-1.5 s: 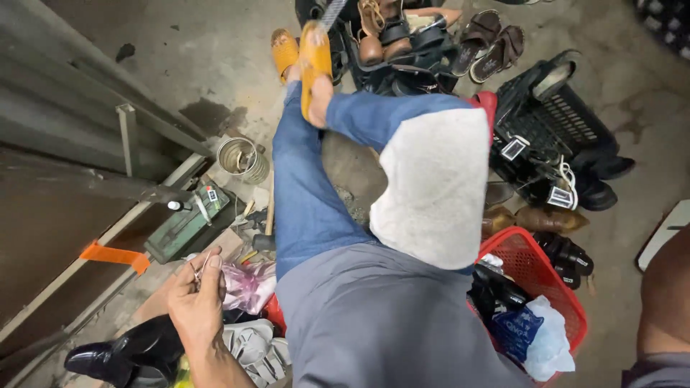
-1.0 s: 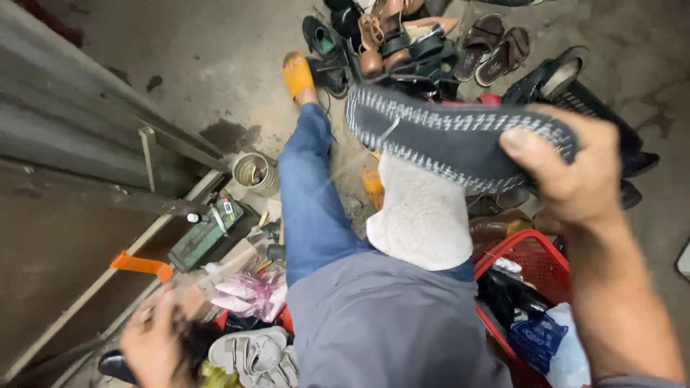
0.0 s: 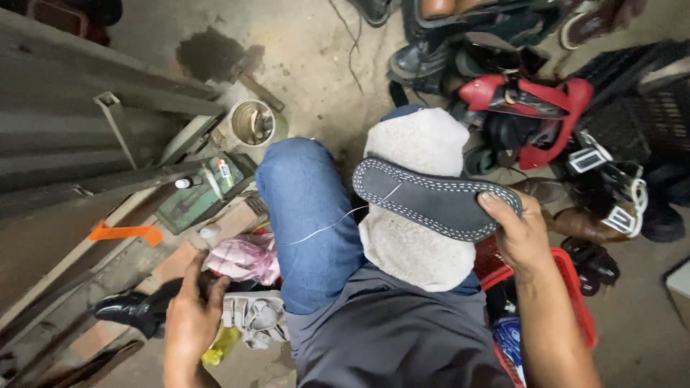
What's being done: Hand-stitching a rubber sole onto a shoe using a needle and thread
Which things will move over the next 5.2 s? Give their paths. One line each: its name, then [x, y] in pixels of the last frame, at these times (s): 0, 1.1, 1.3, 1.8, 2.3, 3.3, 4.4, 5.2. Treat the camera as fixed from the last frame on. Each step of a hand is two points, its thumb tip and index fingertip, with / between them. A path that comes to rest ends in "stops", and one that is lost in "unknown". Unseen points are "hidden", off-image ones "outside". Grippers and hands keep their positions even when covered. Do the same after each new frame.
black stitched shoe sole: [437, 200] [451, 204] [450, 203] [451, 201] [397, 213] [371, 214] [379, 218] [371, 220]
wooden-handled stitching awl: [205, 289] [395, 195] [393, 195] [388, 194] [336, 201] [325, 201] [337, 199] [308, 226]
white thread: [336, 221] [337, 212] [336, 212] [352, 206] [371, 199] hidden hidden [345, 193]
left hand: [224, 279]/[208, 251] [398, 208]/[418, 190] [395, 207]/[416, 189] [386, 207]/[409, 190] [347, 205]/[364, 191] [347, 195]/[347, 194] [362, 200]/[352, 198] [330, 213]/[327, 222]
right hand: [483, 197]/[475, 200] [489, 207]/[492, 224] [489, 208]/[489, 222] [477, 216]/[475, 213] [391, 251]/[404, 202] [390, 215]/[389, 211] [397, 199]/[376, 163] [431, 268]/[429, 239]

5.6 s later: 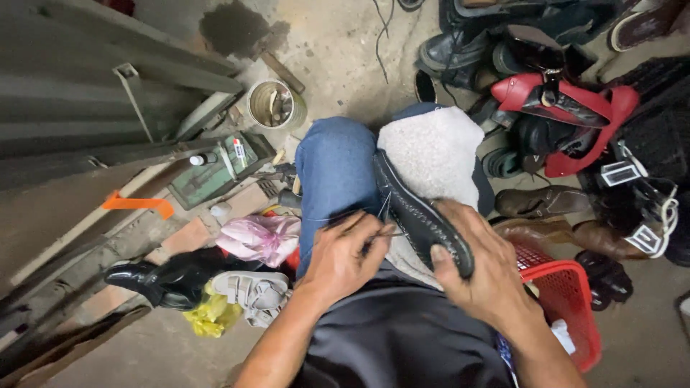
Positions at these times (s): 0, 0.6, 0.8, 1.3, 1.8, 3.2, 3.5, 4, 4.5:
black stitched shoe sole: [420, 218] [431, 211] [430, 209] [424, 218] [397, 224] [445, 203] [458, 204] [459, 205] [427, 217]
wooden-handled stitching awl: [364, 244] [374, 208] [306, 247] [169, 314] [321, 227] [381, 223] [387, 208] [398, 204] [368, 204]
white thread: [379, 210] [387, 183] [367, 200] [301, 228] [354, 204] [327, 214] [323, 213] [328, 215] hidden
left hand: [379, 228]/[379, 234] [386, 204]/[385, 202] [317, 257]/[314, 259] [160, 292]/[159, 300] [340, 218]/[334, 189] [399, 211]/[409, 194] [395, 215]/[406, 194] [405, 217]/[421, 198] [377, 209]/[403, 201]
right hand: [438, 248]/[438, 206] [457, 243]/[455, 241] [449, 235]/[451, 234] [445, 280]/[453, 219] [423, 207]/[432, 178] [440, 229]/[450, 220] [471, 223]/[477, 215] [471, 223]/[473, 218] [424, 240]/[436, 218]

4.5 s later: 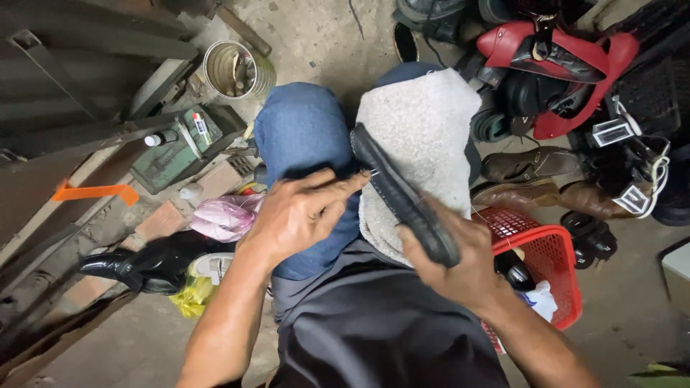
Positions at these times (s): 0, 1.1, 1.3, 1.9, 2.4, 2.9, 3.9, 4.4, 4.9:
black stitched shoe sole: [403, 196] [358, 211] [358, 211] [358, 211] [358, 211] [428, 181] [397, 198] [361, 210] [361, 210]
wooden-handled stitching awl: [334, 189] [317, 187] [322, 188] [302, 200] [278, 200] [319, 214] [329, 199] [307, 187] [303, 186]
white thread: hidden [373, 173] [370, 171] [370, 181] [325, 190] [309, 195] [348, 181] [366, 174] [374, 182]
left hand: [344, 193]/[373, 183] [337, 184]/[342, 186] [342, 185]/[345, 186] [332, 202]/[302, 204] [287, 201]/[297, 194] [335, 228]/[335, 197] [343, 205]/[361, 191] [327, 202]/[328, 170] [398, 368]/[362, 330]
right hand: [398, 225]/[411, 201] [398, 198]/[383, 195] [380, 177]/[365, 166] [395, 187]/[386, 160] [429, 215]/[418, 191] [447, 214]/[448, 198] [409, 244]/[407, 213] [410, 261]/[418, 195] [394, 198]/[392, 187]

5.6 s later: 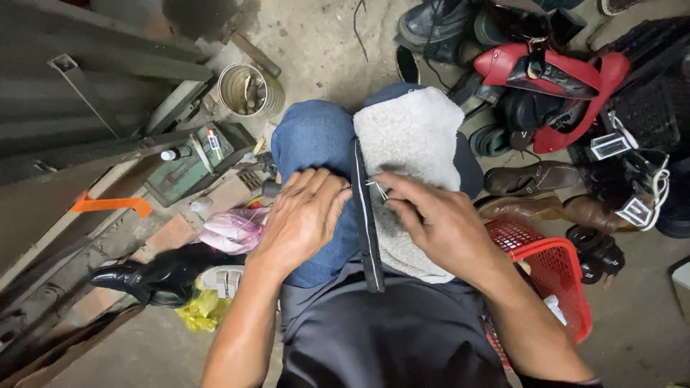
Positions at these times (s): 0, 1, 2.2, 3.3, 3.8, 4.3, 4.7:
black stitched shoe sole: [367, 216] [367, 216] [404, 207] [371, 221] [380, 217] [410, 208] [416, 204]
wooden-handled stitching awl: [329, 191] [287, 224] [334, 208] [222, 255] [335, 225] [357, 224] [363, 218]
white thread: [378, 190] [321, 194] [355, 184] [307, 219] [397, 223] [296, 221] [295, 219]
left hand: [349, 196]/[344, 196] [306, 215]/[302, 229] [353, 202]/[351, 197] [236, 242]/[227, 233] [353, 214]/[361, 198] [372, 212]/[381, 199] [376, 204]/[386, 192]
right hand: [396, 201]/[380, 174] [421, 301]/[414, 278] [417, 241]/[417, 214] [410, 206]/[423, 174] [469, 236]/[456, 263] [444, 295]/[439, 235] [417, 256]/[438, 230]

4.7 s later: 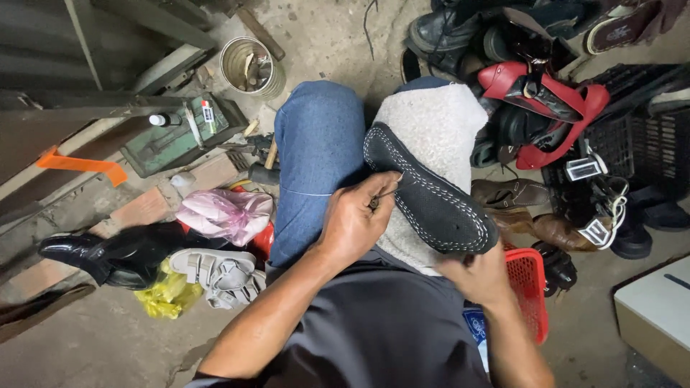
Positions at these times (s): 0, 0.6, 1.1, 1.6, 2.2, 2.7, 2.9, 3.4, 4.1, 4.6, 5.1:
black stitched shoe sole: [429, 192] [444, 186] [444, 188] [405, 194] [377, 198] [377, 198] [377, 198] [377, 198] [404, 195] [415, 194] [418, 194]
wooden-handled stitching awl: [374, 202] [392, 187] [395, 186] [354, 184] [338, 171] [347, 176] [344, 179] [289, 196] [324, 205] [367, 230] [362, 192]
white thread: [308, 194] [311, 193] [308, 193] [344, 184] [393, 171] [395, 171] [389, 180] [341, 175] [348, 176] [337, 177] [381, 177]
left hand: [391, 188]/[401, 177] [395, 204]/[411, 186] [390, 203]/[413, 184] [366, 185]/[388, 182] [352, 175]/[349, 171] [371, 186]/[365, 177] [369, 186]/[355, 181] [323, 203]/[290, 209] [347, 194]/[353, 182] [389, 217]/[378, 231] [376, 186]/[376, 184]
right hand: [427, 241]/[444, 221] [465, 205]/[464, 210] [456, 211]/[457, 210] [397, 226]/[417, 191] [403, 191]/[424, 158] [410, 183]/[396, 171] [396, 187]/[385, 166] [408, 216]/[405, 222] [400, 234]/[420, 180] [425, 227]/[428, 226] [424, 226]/[429, 210]

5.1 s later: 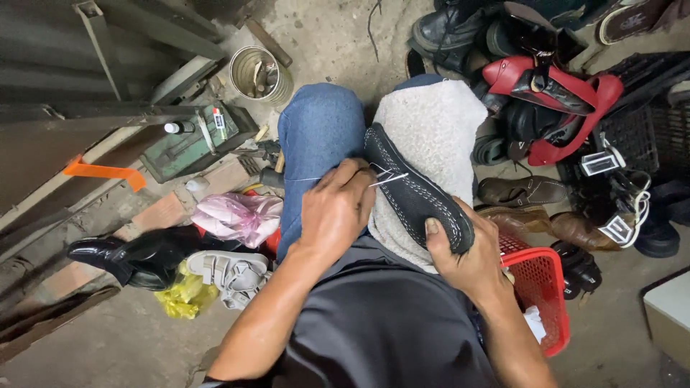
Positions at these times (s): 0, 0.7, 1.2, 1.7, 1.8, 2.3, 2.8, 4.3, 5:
black stitched shoe sole: [418, 191] [426, 184] [426, 184] [424, 186] [425, 185] [425, 186] [437, 184] [409, 186] [370, 190]
wooden-handled stitching awl: [361, 190] [120, 278] [352, 198] [377, 214] [378, 213] [378, 214] [382, 197] [359, 183] [337, 174]
white thread: [379, 175] [289, 207] [368, 173] [517, 185] [545, 204] [314, 193] [315, 193] hidden hidden
left hand: [374, 184]/[374, 181] [125, 270]/[129, 275] [360, 195]/[357, 165] [387, 203]/[399, 184] [386, 204]/[398, 184] [384, 201]/[400, 188] [384, 202]/[394, 182] [371, 187]/[397, 178] [340, 179]/[353, 175]
right hand: [423, 222]/[429, 206] [454, 210]/[457, 224] [450, 215]/[469, 239] [582, 187]/[570, 225] [583, 196]/[562, 233] [461, 256]/[462, 237] [445, 215]/[453, 205] [409, 212]/[417, 199] [401, 191]/[410, 179]

